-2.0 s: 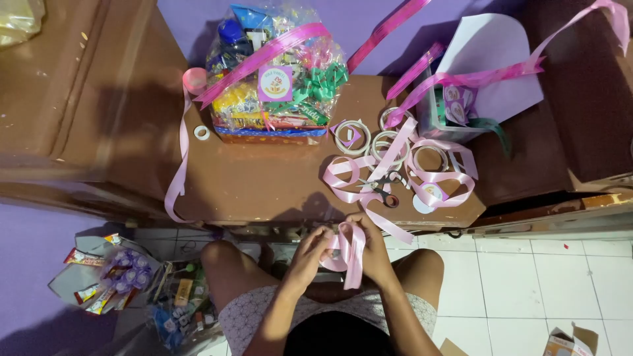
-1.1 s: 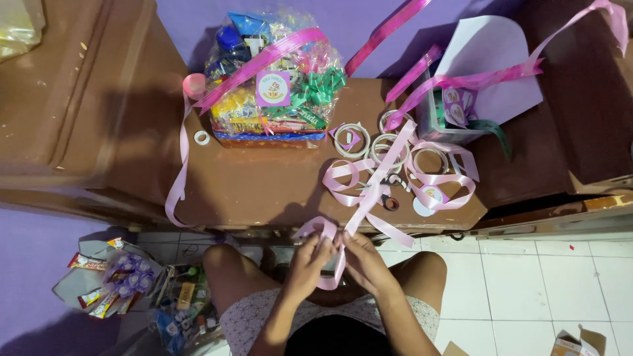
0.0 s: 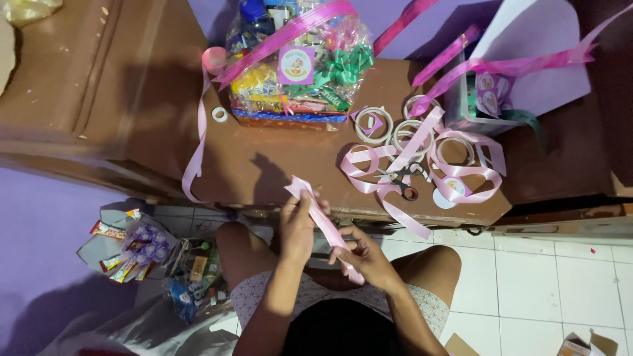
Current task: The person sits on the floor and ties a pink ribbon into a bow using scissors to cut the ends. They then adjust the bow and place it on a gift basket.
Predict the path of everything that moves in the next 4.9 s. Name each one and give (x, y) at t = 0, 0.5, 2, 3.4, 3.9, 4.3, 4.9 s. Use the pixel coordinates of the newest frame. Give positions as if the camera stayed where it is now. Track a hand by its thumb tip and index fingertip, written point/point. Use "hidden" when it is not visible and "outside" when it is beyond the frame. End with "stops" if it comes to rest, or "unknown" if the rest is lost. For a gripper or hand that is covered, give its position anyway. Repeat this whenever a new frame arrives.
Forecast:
light pink satin ribbon piece: (324, 227) (314, 205) (350, 227) (356, 238) (352, 251) (347, 259) (337, 255)
left hand: (308, 192)/(317, 195) (273, 182)/(277, 177) (297, 207)/(275, 191) (355, 234)/(356, 230) (354, 245)/(354, 243) (351, 254)/(353, 249) (339, 249)/(339, 246)
right hand: (335, 250)/(334, 235) (369, 227)/(368, 218) (390, 221)/(389, 221) (360, 233)/(361, 224) (355, 239)/(354, 235) (353, 250)/(353, 249) (393, 228)/(390, 225)

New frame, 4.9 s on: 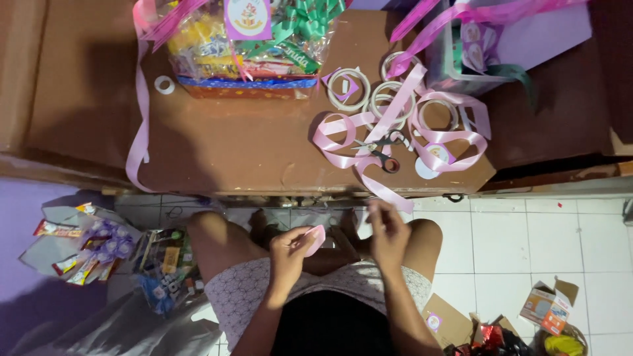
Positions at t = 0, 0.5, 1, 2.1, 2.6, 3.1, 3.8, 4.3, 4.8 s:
light pink satin ribbon piece: (314, 239) (290, 226) (286, 223) (277, 220) (293, 216) (293, 213) (297, 215) (287, 212) (288, 210)
black-handled scissors: (380, 152) (383, 151) (400, 143) (290, 165) (317, 190) (307, 189) (320, 181) (309, 188) (311, 192)
left hand: (316, 233)/(316, 230) (291, 218)/(292, 215) (286, 215)/(288, 211) (277, 214)/(276, 211) (301, 200)/(300, 199) (296, 202)/(297, 200) (301, 208)/(301, 206) (286, 204)/(287, 198) (287, 201)/(287, 194)
right hand: (374, 206)/(370, 202) (393, 164)/(387, 145) (395, 160)/(401, 138) (297, 174)/(294, 154) (320, 191)/(315, 174) (311, 184)/(309, 178) (302, 193)/(307, 172) (294, 200)/(301, 188) (300, 202)/(306, 189)

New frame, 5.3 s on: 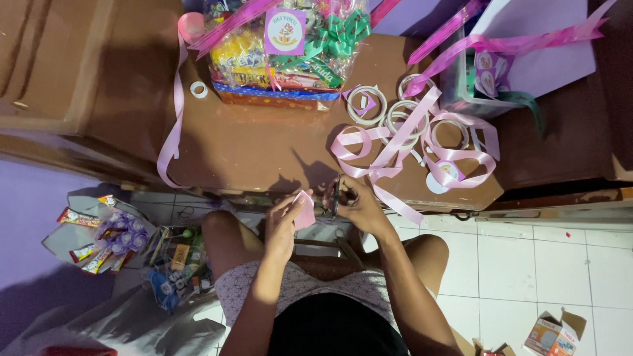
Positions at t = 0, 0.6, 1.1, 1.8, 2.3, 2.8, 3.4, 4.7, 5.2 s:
light pink satin ribbon piece: (304, 210) (302, 209) (296, 211) (292, 212) (288, 212) (308, 215) (316, 219) (325, 222) (332, 212)
black-handled scissors: (336, 195) (353, 188) (327, 221) (312, 218) (328, 241) (408, 167) (405, 163) stops
left hand: (304, 199)/(306, 193) (300, 200)/(300, 193) (292, 194)/(294, 191) (292, 197)/(293, 194) (281, 195)/(283, 192) (309, 204)/(312, 204) (317, 211)/(319, 207) (330, 216)/(328, 207) (339, 217)/(335, 201)
right hand: (319, 203)/(328, 192) (345, 198)/(346, 173) (319, 230)/(312, 235) (305, 226)/(303, 228) (323, 254)/(326, 259) (417, 184)/(424, 164) (331, 204)/(329, 203) (335, 207)/(355, 193) (339, 204)/(360, 190)

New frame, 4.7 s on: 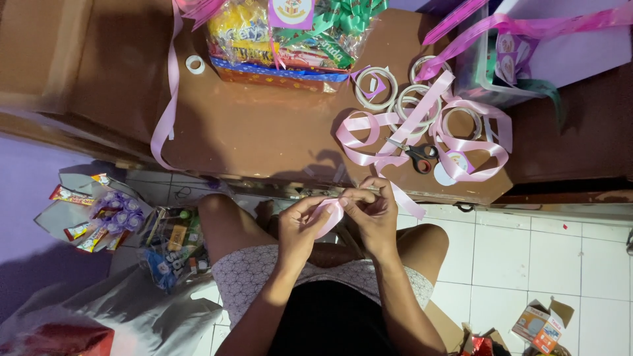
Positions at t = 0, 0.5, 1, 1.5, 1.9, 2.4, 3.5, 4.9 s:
left hand: (334, 208)/(332, 198) (344, 210)/(342, 194) (330, 200)/(332, 192) (324, 199)/(326, 186) (336, 205)/(334, 191) (333, 201)/(331, 192) (326, 197)/(325, 193) (325, 196)/(325, 196)
right hand: (340, 198)/(361, 184) (344, 196)/(367, 181) (336, 197)/(357, 179) (336, 197)/(356, 172) (335, 198)/(355, 175) (335, 198)/(351, 177) (329, 200)/(350, 174) (331, 212)/(330, 209)

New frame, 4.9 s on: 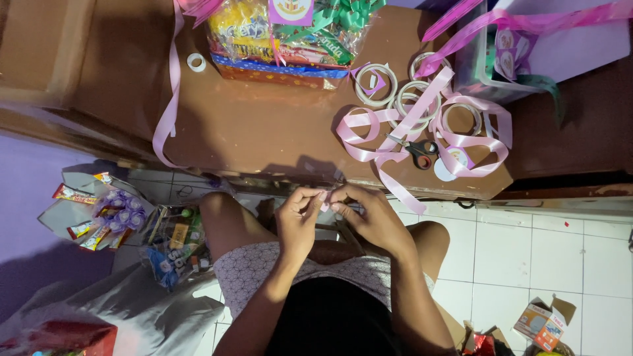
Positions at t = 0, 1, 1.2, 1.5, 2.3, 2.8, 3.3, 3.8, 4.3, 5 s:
light pink satin ribbon piece: (326, 202) (329, 203) (329, 203) (329, 202) (332, 205) (326, 206) (317, 205) (341, 254) (347, 263) (324, 204)
left hand: (325, 192)/(325, 192) (327, 192)/(326, 191) (327, 192)/(327, 191) (326, 193)/(325, 193) (331, 202)/(328, 192) (322, 193)/(320, 188) (304, 189)/(306, 188) (334, 234)/(343, 232) (330, 254)/(340, 245) (325, 201)/(327, 194)
right hand: (331, 207)/(330, 204) (326, 196)/(335, 200) (327, 196)/(335, 199) (325, 197)/(335, 196) (337, 192)/(336, 186) (323, 215)/(326, 196) (340, 228)/(327, 207) (341, 244)/(339, 237) (341, 260)/(345, 251) (341, 209)/(347, 197)

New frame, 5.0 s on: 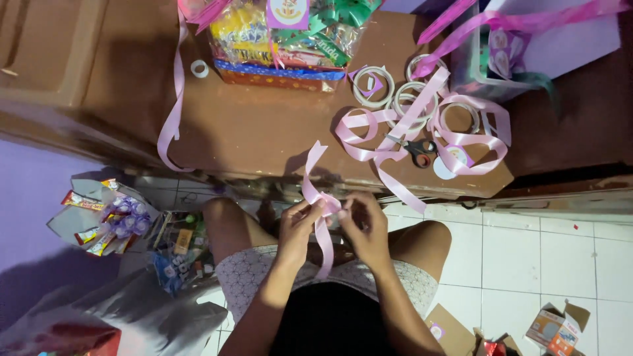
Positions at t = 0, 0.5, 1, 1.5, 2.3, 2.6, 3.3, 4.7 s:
light pink satin ribbon piece: (323, 206) (324, 199) (324, 200) (324, 196) (340, 199) (337, 198) (323, 199) (328, 206)
right hand: (340, 210)/(345, 198) (333, 206)/(334, 199) (339, 207)/(339, 204) (337, 208)/(349, 188) (348, 178)/(351, 196) (345, 192)/(342, 189) (341, 200)/(341, 176) (362, 216)/(346, 196)

